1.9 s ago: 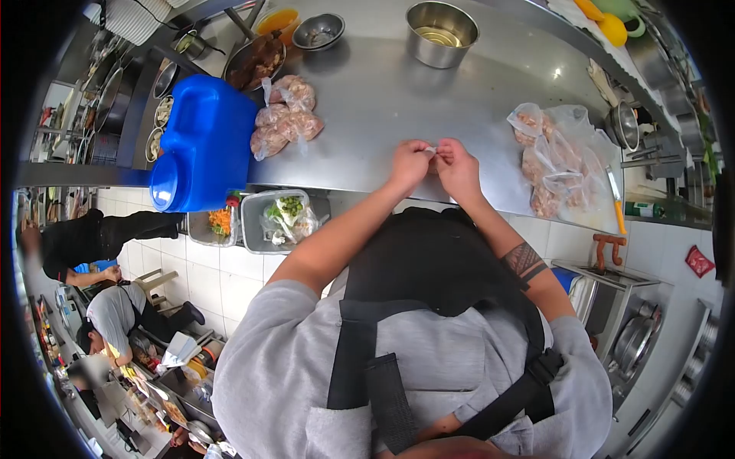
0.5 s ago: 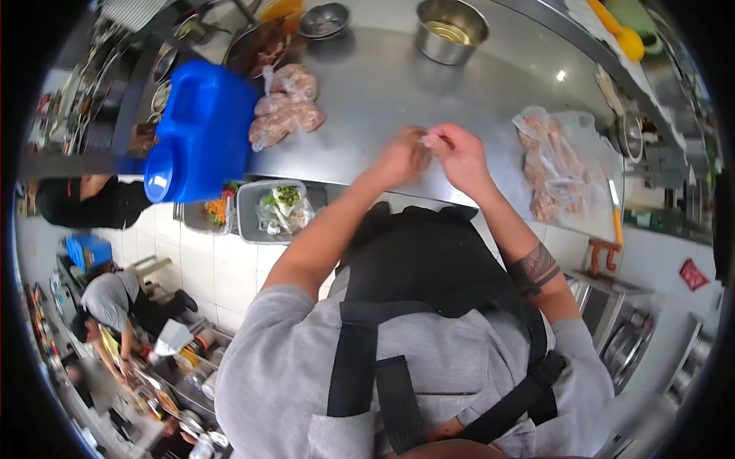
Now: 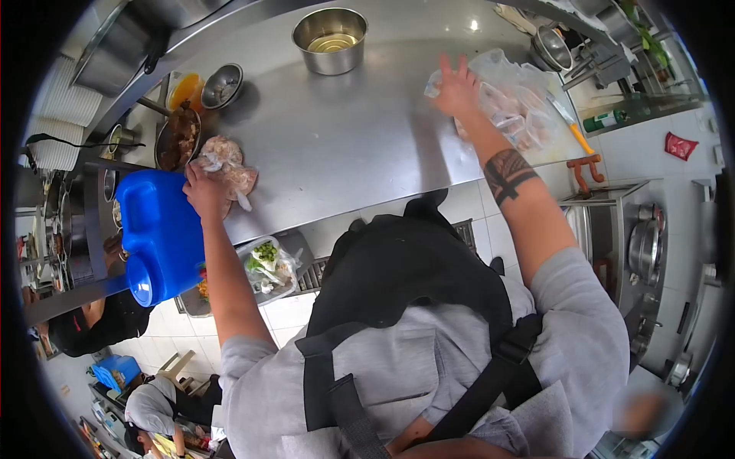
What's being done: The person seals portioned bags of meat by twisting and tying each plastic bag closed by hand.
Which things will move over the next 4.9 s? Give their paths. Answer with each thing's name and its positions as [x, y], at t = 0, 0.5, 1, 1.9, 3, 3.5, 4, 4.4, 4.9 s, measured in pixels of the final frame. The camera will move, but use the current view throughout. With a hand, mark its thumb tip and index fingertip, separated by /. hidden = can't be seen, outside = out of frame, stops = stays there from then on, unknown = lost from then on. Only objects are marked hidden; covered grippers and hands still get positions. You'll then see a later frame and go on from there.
small clear plastic bag of meat: [448, 92] [358, 123] [352, 161] [359, 162] [351, 164] [349, 163] [341, 179] [350, 194] [354, 187]
left hand: [212, 174]/[198, 164] [351, 146]/[335, 117] [343, 149]/[343, 137] [323, 141]/[321, 133] [352, 152]/[359, 152] [339, 147]/[352, 148] [352, 167]/[356, 164] [356, 173]/[361, 163] [346, 162]/[354, 163]
right hand: [443, 82]/[449, 68] [390, 97]/[383, 87] [357, 130]/[350, 124] [386, 120]/[382, 110] [345, 107]/[349, 97] [356, 106]/[361, 91] [358, 161]/[348, 154] [365, 146]/[362, 149] [380, 140]/[378, 141]

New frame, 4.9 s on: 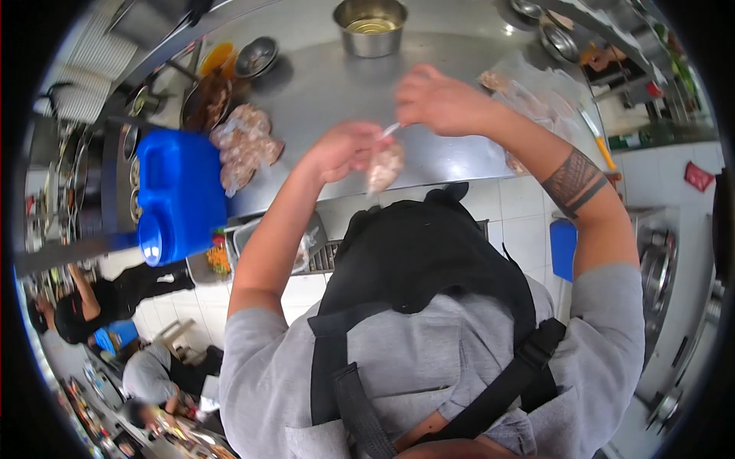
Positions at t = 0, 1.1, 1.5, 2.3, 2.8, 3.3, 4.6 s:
small clear plastic bag of meat: [385, 164] [392, 139] [396, 147] [390, 152] [375, 137] [378, 136] [354, 152]
left hand: [379, 139]/[386, 141] [389, 133]/[389, 125] [385, 141]/[390, 130] [379, 137]/[378, 132] [381, 143]/[384, 144] [379, 142]/[381, 139] [350, 150]/[346, 135]
right hand: [416, 121]/[413, 121] [390, 136]/[394, 126] [397, 133]/[395, 138] [386, 142]/[385, 132] [387, 146]/[385, 136] [385, 149]/[385, 140] [364, 133]/[366, 129]

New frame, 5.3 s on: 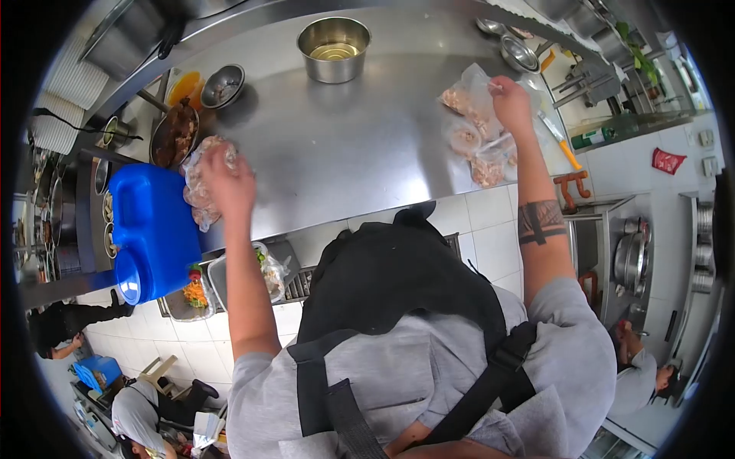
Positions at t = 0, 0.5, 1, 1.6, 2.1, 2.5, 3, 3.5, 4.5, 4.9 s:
small clear plastic bag of meat: [491, 112] [367, 115] [343, 191] [363, 208] [343, 180] [412, 206] [376, 191] [369, 175] [373, 188] [369, 187]
left hand: [239, 160]/[226, 145] [381, 128]/[356, 99] [338, 162]/[345, 171] [355, 190]/[361, 189] [347, 170]/[348, 178] [381, 226]/[378, 220] [364, 197]/[369, 187] [358, 165]/[358, 160] [364, 168]/[364, 161] [354, 165]/[354, 163]
right hand: [491, 91]/[492, 83] [370, 72]/[367, 76] [362, 130]/[354, 116] [371, 176]/[370, 173] [364, 180]/[368, 187] [367, 192]/[360, 196] [374, 180]/[374, 177] [369, 161]/[368, 160] [373, 162]/[370, 161] [364, 170]/[363, 157]

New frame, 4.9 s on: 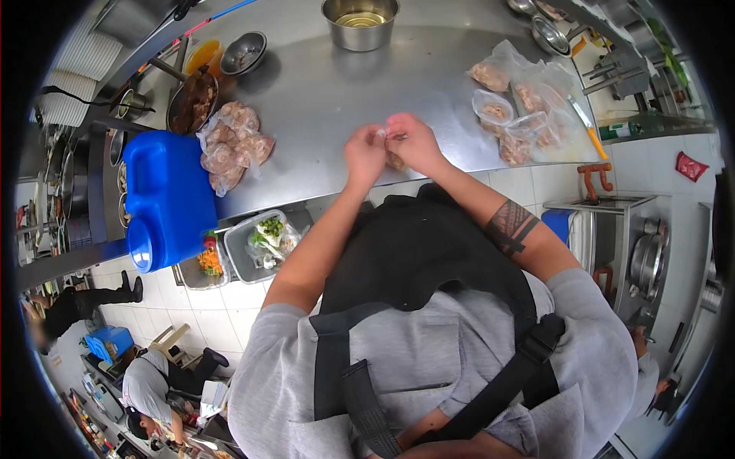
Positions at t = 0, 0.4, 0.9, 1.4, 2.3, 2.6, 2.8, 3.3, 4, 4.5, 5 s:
small clear plastic bag of meat: [395, 156] [395, 155] [394, 155] [395, 151] [402, 162] [388, 149] [349, 142] [229, 137] hidden hidden hidden
small clear plastic bag of meat: [493, 110] [493, 110] [493, 110] [493, 110] [493, 110] [493, 110] [493, 110] [491, 108] [378, 140] [378, 126] [369, 119]
left hand: [380, 133]/[380, 131] [389, 139]/[389, 141] [388, 136]/[389, 133] [387, 141]/[386, 139] [398, 148]/[393, 146] [390, 145]/[393, 136] [351, 135]/[351, 125] [246, 128]/[239, 114] [348, 118]/[349, 118] [338, 116]/[339, 114] [351, 113]/[347, 88]
right hand: [390, 137]/[390, 124] [392, 142]/[393, 127] [392, 147]/[396, 141] [394, 144]/[400, 142] [402, 132]/[408, 134] [386, 134]/[391, 137] [383, 129]/[385, 129] [500, 103]/[508, 89] [415, 115]/[413, 104] [419, 108]/[415, 90] [369, 104]/[362, 100]

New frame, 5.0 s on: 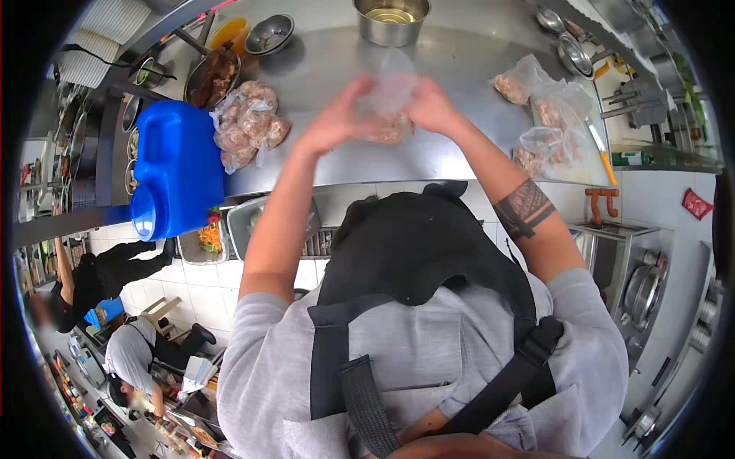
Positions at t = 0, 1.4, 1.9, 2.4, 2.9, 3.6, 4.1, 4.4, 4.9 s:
small clear plastic bag of meat: [389, 115] [400, 162] [478, 130] [408, 142] [407, 141] [402, 141] stops
left hand: [372, 106]/[371, 81] [395, 138]/[398, 143] [434, 173]/[440, 170] [409, 138]/[414, 133] [401, 138]/[401, 129] [401, 143]/[406, 133] [398, 138]/[400, 127] stops
right hand: [391, 100]/[385, 95] [418, 125]/[415, 124] [444, 123]/[428, 129] [413, 126]/[413, 122] [404, 130]/[406, 131] [409, 129]/[407, 128] [408, 128]/[405, 129] [408, 132]/[406, 127] [407, 136]/[406, 128]

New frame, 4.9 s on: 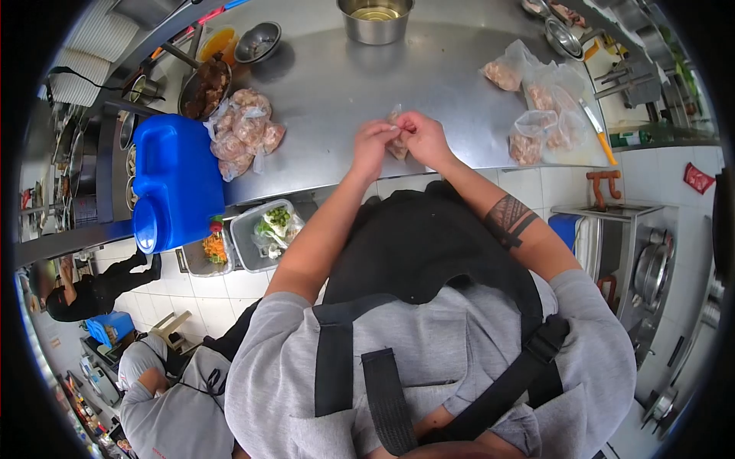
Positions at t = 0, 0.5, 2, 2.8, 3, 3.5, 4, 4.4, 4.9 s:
small clear plastic bag of meat: [397, 140] [400, 136] [225, 147] hidden hidden hidden hidden hidden hidden
small clear plastic bag of meat: [502, 75] [502, 75] [504, 74] [407, 122] [403, 115] [392, 124] [394, 127] [388, 139] [375, 124]
left hand: [396, 131]/[395, 126] [389, 130]/[390, 123] [220, 133]/[214, 121] [379, 112]/[377, 107] [367, 100]/[367, 96] [368, 100]/[370, 97] [399, 113]/[394, 106] [378, 111]/[383, 118] [376, 144]/[386, 138]
right hand: [401, 131]/[399, 123] [405, 130]/[407, 129] [516, 64]/[520, 64] [425, 104]/[434, 100] [443, 90]/[443, 77] [391, 124]/[393, 105] [364, 83]/[364, 76] [388, 67]/[393, 45] [397, 140]/[401, 138]

